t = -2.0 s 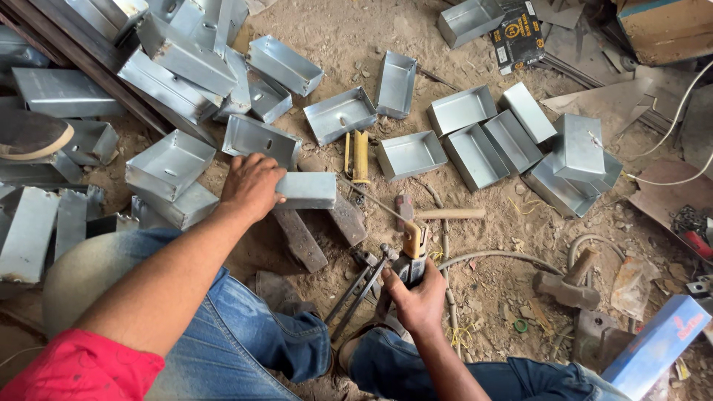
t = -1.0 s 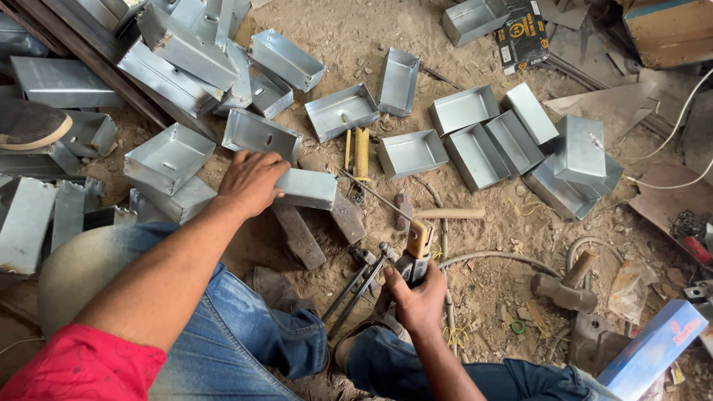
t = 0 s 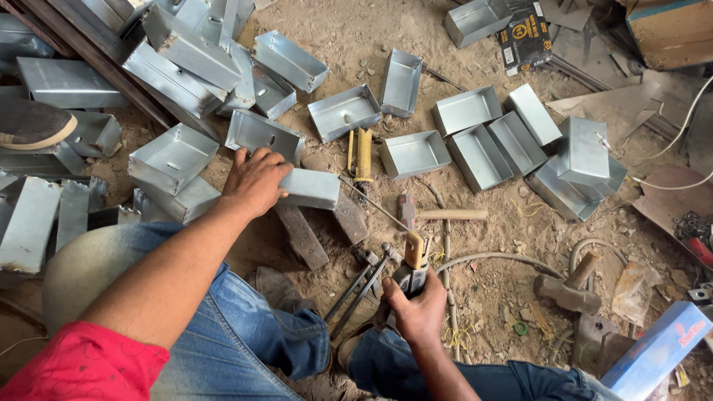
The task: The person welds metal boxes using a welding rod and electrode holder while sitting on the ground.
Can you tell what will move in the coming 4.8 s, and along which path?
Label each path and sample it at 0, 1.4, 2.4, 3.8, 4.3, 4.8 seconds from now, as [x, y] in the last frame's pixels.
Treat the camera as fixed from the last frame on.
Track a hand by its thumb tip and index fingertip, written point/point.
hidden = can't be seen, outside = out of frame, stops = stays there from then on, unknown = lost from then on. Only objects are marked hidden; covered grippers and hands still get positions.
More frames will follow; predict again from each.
right hand: [389, 283]/[402, 278] [392, 280]/[405, 275] [398, 280]/[412, 275] [391, 289]/[402, 291] stops

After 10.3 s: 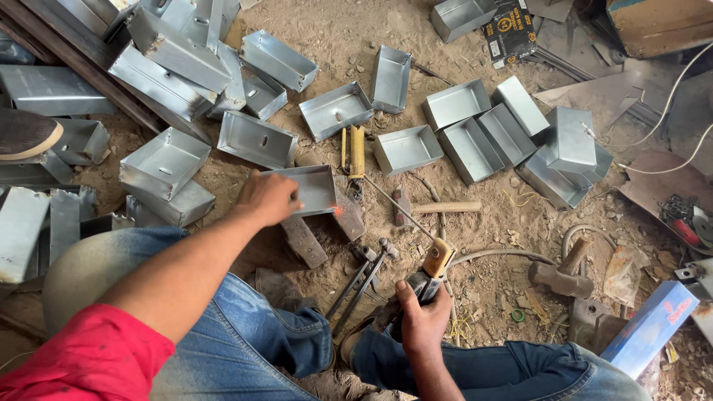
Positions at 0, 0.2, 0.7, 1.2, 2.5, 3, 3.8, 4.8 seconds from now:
electrode holder with welding rod: [427, 281] [424, 279] [422, 278] [423, 275] [430, 278] [428, 281] [413, 302] [410, 311]
left hand: [295, 208]/[289, 200] [295, 188]/[290, 164] [288, 174]/[289, 174] [283, 188]/[303, 171] [331, 215]/[309, 174] [341, 217]/[309, 178] stops
right hand: [400, 284]/[410, 287] [397, 284]/[407, 285] [398, 280]/[407, 282] [399, 277]/[409, 280] [403, 281]/[413, 283] [399, 283]/[408, 287] [386, 307]/[400, 296] [382, 316]/[403, 291]

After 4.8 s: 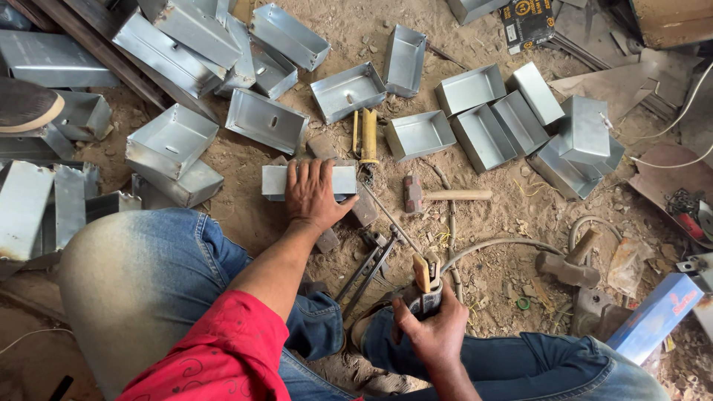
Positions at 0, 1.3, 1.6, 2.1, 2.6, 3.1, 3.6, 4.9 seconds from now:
electrode holder with welding rod: [424, 296] [416, 268] [414, 268] [414, 268] [415, 269] [444, 258] [453, 256] [415, 269]
right hand: [397, 300]/[417, 276] [387, 272]/[405, 266] [385, 273]/[405, 269] [386, 274]/[404, 270] [385, 272]/[405, 270] [427, 257]/[427, 263] [437, 256]/[436, 260] [389, 273]/[407, 270]

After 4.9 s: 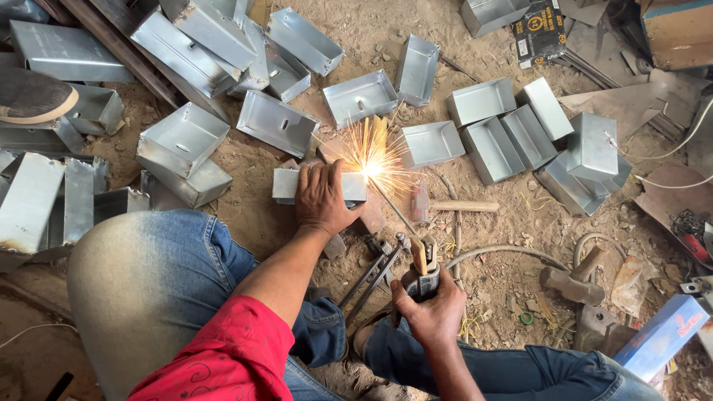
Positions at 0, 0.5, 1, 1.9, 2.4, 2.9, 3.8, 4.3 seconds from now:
electrode holder with welding rod: [423, 280] [453, 266] [419, 281] [420, 283] [420, 282] [422, 282] [439, 282] [427, 281]
right hand: [397, 283]/[415, 280] [429, 271]/[431, 273] [395, 282]/[418, 277] [393, 283]/[415, 278] [394, 283]/[414, 281] [395, 286]/[414, 277] [407, 281]/[427, 267] [399, 283]/[418, 280]

